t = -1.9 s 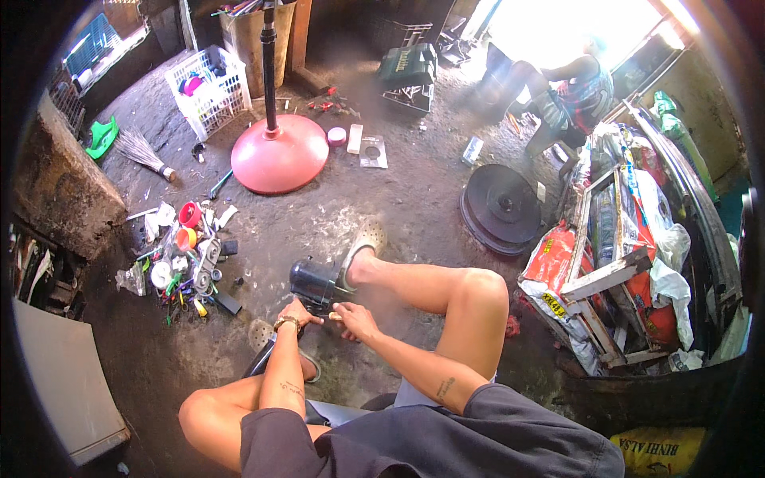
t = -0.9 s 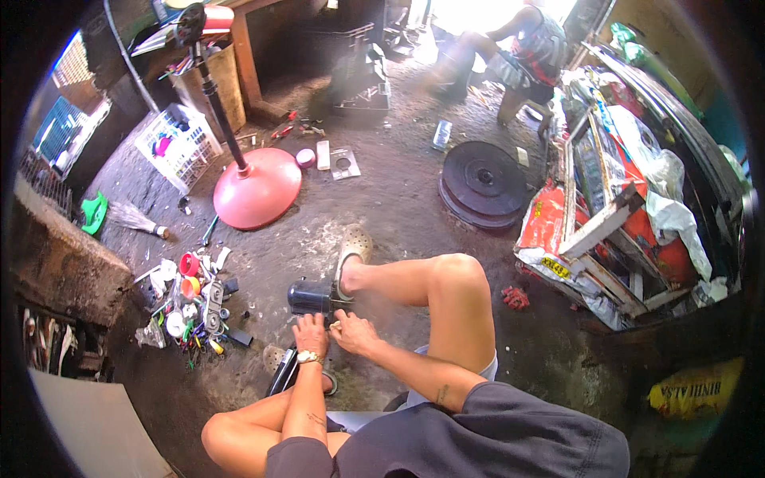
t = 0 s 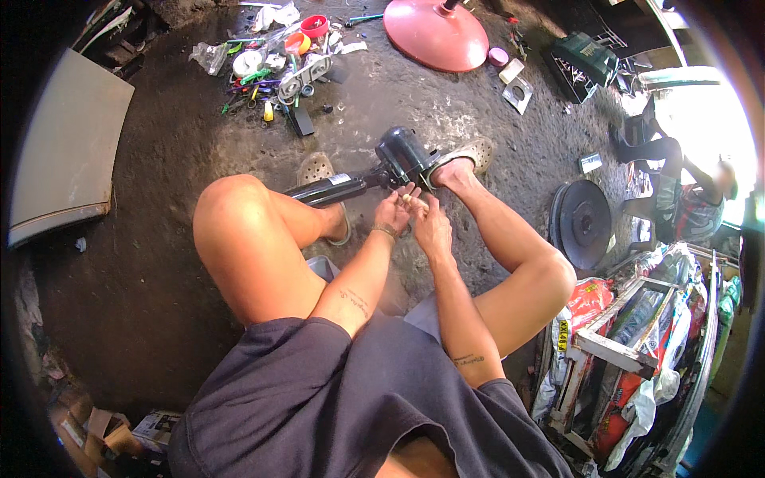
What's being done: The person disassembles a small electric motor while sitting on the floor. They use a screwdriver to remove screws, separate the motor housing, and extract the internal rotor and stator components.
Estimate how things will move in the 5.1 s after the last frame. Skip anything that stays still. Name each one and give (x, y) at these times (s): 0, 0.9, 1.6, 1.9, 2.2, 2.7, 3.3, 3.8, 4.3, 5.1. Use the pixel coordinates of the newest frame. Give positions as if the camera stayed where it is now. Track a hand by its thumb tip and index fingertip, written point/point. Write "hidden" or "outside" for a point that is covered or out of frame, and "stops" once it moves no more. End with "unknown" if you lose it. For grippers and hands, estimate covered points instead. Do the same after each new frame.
black fan motor with shaft: (404, 154) (402, 158) (369, 160) (359, 160) (366, 168) (393, 193) (399, 168) (435, 162) (516, 161) (531, 145)
black and blue fan neck column: (327, 191) (320, 192) (257, 92) (230, 127) (226, 130) (247, 159) (201, 210) (211, 210) (379, 196) (379, 181)
screwdriver with cream handle: (417, 203) (418, 230) (404, 217) (402, 225) (392, 252) stops
left hand: (395, 187)/(403, 185) (401, 191)/(393, 181) (324, 154)/(329, 138) (302, 160)/(310, 142) (306, 177)/(315, 154) (341, 200)/(351, 180) (318, 207)/(324, 181) (336, 214)/(343, 179) (404, 231)/(421, 179) (480, 190)/(493, 170)
right hand: (414, 206)/(422, 196) (413, 221)/(424, 210) (399, 216)/(400, 211) (394, 231)/(397, 221) (384, 188)/(416, 171) (385, 180)/(415, 163) (386, 163)/(416, 131) (439, 159)/(472, 122) (581, 220)/(547, 183) (547, 226)/(533, 194)

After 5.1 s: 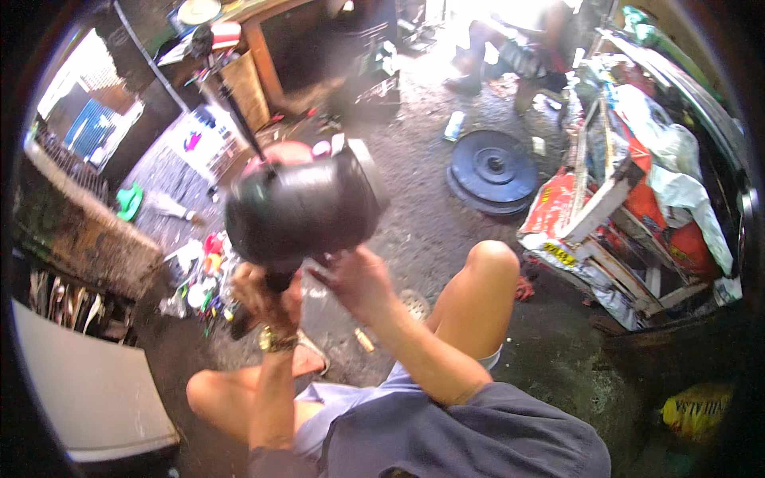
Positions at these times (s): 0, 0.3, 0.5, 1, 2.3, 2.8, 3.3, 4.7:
black fan motor with shaft: (305, 210) (353, 304) (337, 307) (167, 269) (122, 353) (143, 299) (200, 217) (222, 215)
black and blue fan neck column: (253, 311) (213, 287) (216, 302) (221, 310) (191, 330) (223, 317) (292, 329) (291, 321)
left hand: (295, 267)/(269, 258) (279, 282)/(278, 264) (281, 287)/(270, 274) (204, 274)/(200, 266) (164, 317)/(160, 313) (207, 297)/(203, 288) (254, 306)/(265, 264) (218, 266)/(259, 254)
right hand: (353, 236)/(329, 232) (339, 269)/(311, 262) (318, 280)/(299, 273) (369, 340)/(373, 345) (339, 322)/(337, 321) (296, 292)/(299, 288) (311, 370)/(319, 310) (316, 365)/(316, 312)

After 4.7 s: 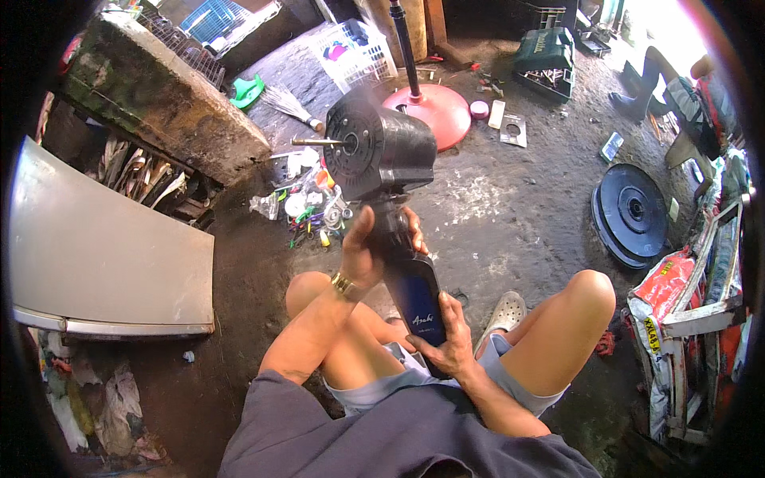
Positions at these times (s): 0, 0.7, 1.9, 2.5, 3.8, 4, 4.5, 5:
black fan motor with shaft: (379, 146) (382, 158) (420, 152) (410, 146) (382, 212) (378, 214) (380, 174) (437, 190)
black and blue fan neck column: (415, 293) (415, 308) (429, 325) (430, 320) (434, 337) (431, 337) (409, 320) (428, 316)
left hand: (360, 206)/(411, 208) (351, 194)/(410, 210) (402, 200)/(452, 231) (415, 212)/(453, 228) (424, 241)/(477, 247) (418, 245)/(472, 245) (363, 268)/(450, 240) (390, 201)/(430, 222)
right hand: (409, 339)/(443, 292) (419, 325)/(446, 275) (436, 123)/(422, 105) (399, 149)/(416, 113) (377, 157)/(358, 157) (372, 163)/(355, 163) (373, 135)/(373, 127) (439, 140)/(456, 128)

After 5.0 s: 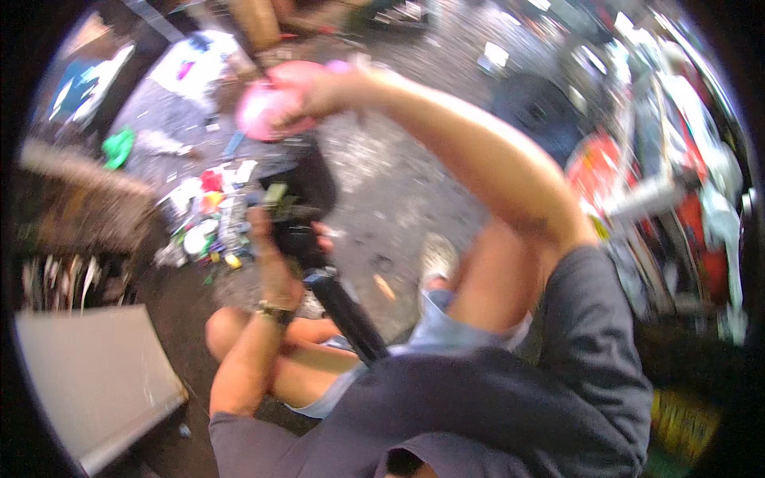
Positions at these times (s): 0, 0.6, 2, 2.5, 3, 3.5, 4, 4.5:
black fan motor with shaft: (296, 177) (317, 182) (276, 191) (277, 193) (278, 187) (266, 192) (294, 177) (292, 164)
black and blue fan neck column: (341, 308) (315, 308) (322, 343) (330, 341) (334, 325) (331, 311) (343, 321) (375, 330)
dark metal pliers: hidden (502, 283) (357, 244) (350, 240) (344, 233) (381, 180) (339, 161) (370, 141)
left hand: (251, 212)/(303, 212) (233, 210)/(281, 212) (265, 264)/(329, 233) (268, 260)/(329, 231) (261, 242)/(325, 236) (252, 226)/(304, 226) (327, 247)/(333, 236) (405, 258)/(391, 231)
right hand: (279, 125)/(300, 103) (493, 301)/(507, 290) (402, 270)/(366, 265) (398, 262)/(356, 255) (340, 256)/(361, 264) (377, 206)/(390, 223) (338, 195)/(367, 168) (355, 177)/(349, 151)

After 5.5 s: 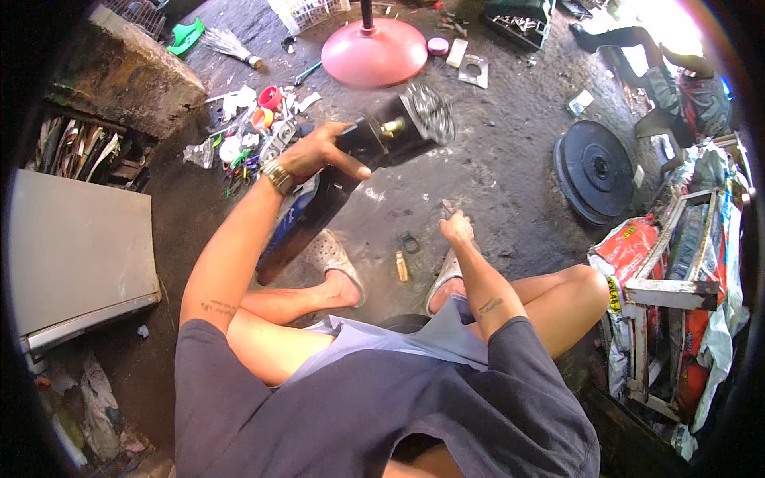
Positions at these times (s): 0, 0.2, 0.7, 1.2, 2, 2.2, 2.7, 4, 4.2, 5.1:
black fan motor with shaft: (409, 124) (382, 190) (329, 207) (335, 201) (347, 191) stops
black and blue fan neck column: (305, 219) (293, 210) (252, 194) (264, 196) (269, 185) (275, 185) (275, 188) (275, 190) (274, 190) (276, 214)
screwdriver with cream handle: (402, 268) (404, 260) (385, 193) (330, 197) (352, 156) (360, 153) (359, 162) (358, 153) (356, 154) (336, 115)
dark metal pliers: (451, 214) (423, 226) stops
left hand: (365, 177)/(372, 151) (345, 217)/(352, 189) (293, 214)/(298, 209) (324, 185)/(317, 208) (327, 168)/(316, 183) (325, 192)/(322, 178) (320, 187)/(319, 187) (324, 181)/(319, 188) (325, 181)/(320, 189) (323, 189)/(317, 201)
right hand: (443, 219)/(457, 212) (400, 256)/(413, 238) (410, 236)/(415, 233) (358, 244)/(362, 238) (361, 203)/(363, 198) (365, 200)/(367, 197) (362, 204)/(365, 199) (361, 191)/(363, 194) (360, 191)/(363, 199) (372, 168)/(379, 174)

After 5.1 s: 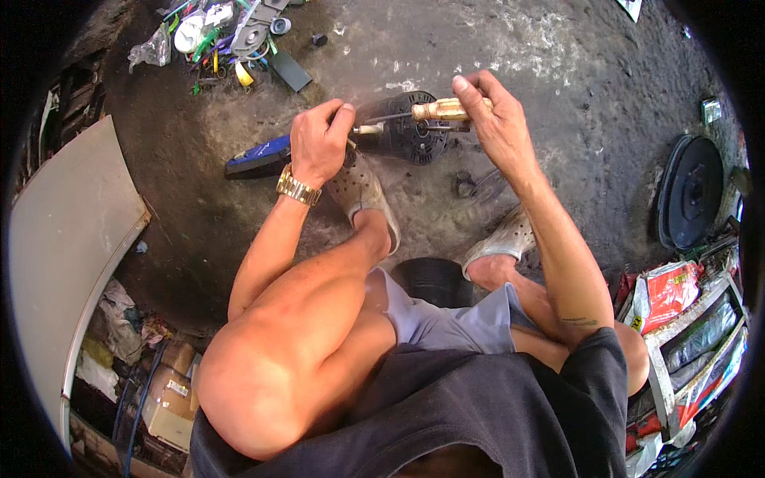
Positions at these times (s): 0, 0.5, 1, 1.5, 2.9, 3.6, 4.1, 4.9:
black and blue fan neck column: (265, 157) (272, 172) (274, 171) (277, 171) (276, 175) (273, 177) (266, 188) (224, 263)
screwdriver with cream handle: (449, 110) (456, 130) (459, 132) (459, 130) (462, 141) (468, 142) (419, 138) hidden
left hand: (347, 105)/(337, 120) (352, 126)/(347, 138) (354, 122)/(349, 137) (356, 119)/(350, 135) (360, 125)/(352, 139) (359, 123)/(357, 133) (336, 117)/(337, 133) (134, 265)/(131, 257)
right hand: (449, 92)/(455, 95) (462, 116)/(464, 104) (466, 119)/(466, 101) (470, 115)/(464, 99) (472, 126)/(470, 117) (471, 134)/(470, 121) (445, 143)/(436, 123) (462, 68)/(456, 58)

